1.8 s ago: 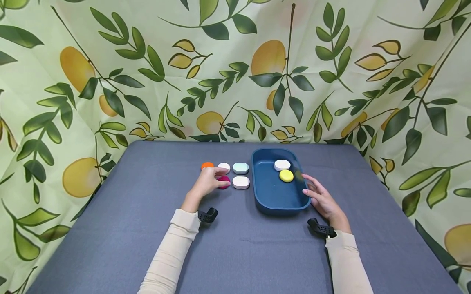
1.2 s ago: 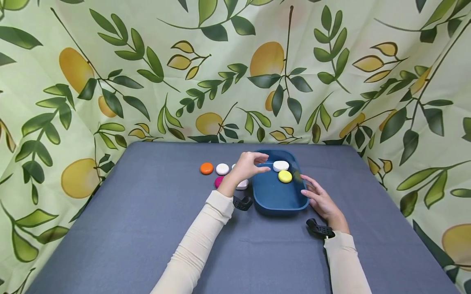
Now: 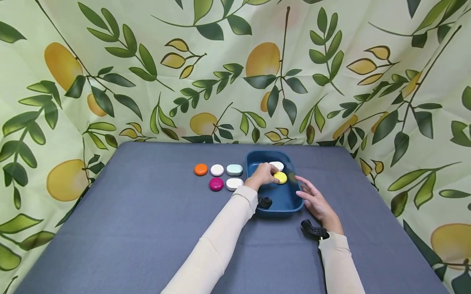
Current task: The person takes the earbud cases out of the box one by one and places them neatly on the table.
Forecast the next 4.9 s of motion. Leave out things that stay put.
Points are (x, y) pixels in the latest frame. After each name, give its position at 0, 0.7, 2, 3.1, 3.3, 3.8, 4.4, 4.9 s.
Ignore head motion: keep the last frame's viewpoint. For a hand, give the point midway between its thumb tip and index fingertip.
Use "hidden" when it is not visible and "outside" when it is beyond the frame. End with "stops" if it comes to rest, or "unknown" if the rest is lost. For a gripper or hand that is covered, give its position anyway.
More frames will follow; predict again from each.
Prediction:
round yellow earbud case: (280, 177) (281, 181) (282, 174) (246, 175) (239, 174) (225, 176) (204, 177) (201, 181)
left hand: (283, 177) (285, 181) (286, 173) (248, 175) (241, 176) (226, 178) (205, 178) (201, 182)

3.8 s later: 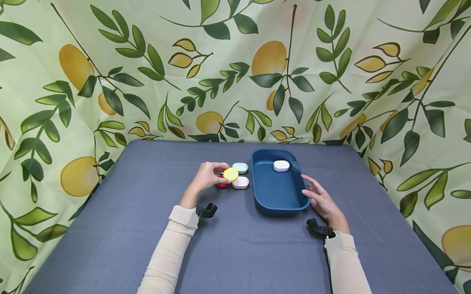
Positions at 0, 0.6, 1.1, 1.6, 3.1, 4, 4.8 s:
round yellow earbud case: (230, 174) (210, 175) (207, 179) (206, 179) hidden (205, 180) (205, 180)
left hand: (232, 176) (211, 176) (207, 180) (206, 181) (232, 175) (281, 159) (280, 169)

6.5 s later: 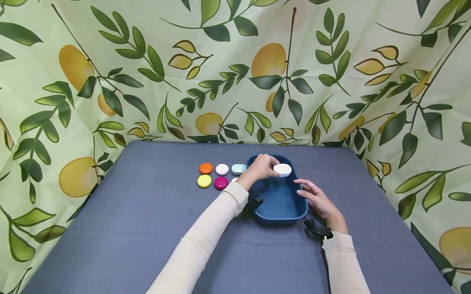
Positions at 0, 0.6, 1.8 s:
white oval earbud case: (282, 170) (266, 174) (239, 203)
left hand: (283, 171) (266, 177) (237, 206)
right hand: (298, 187) (301, 186) (306, 182)

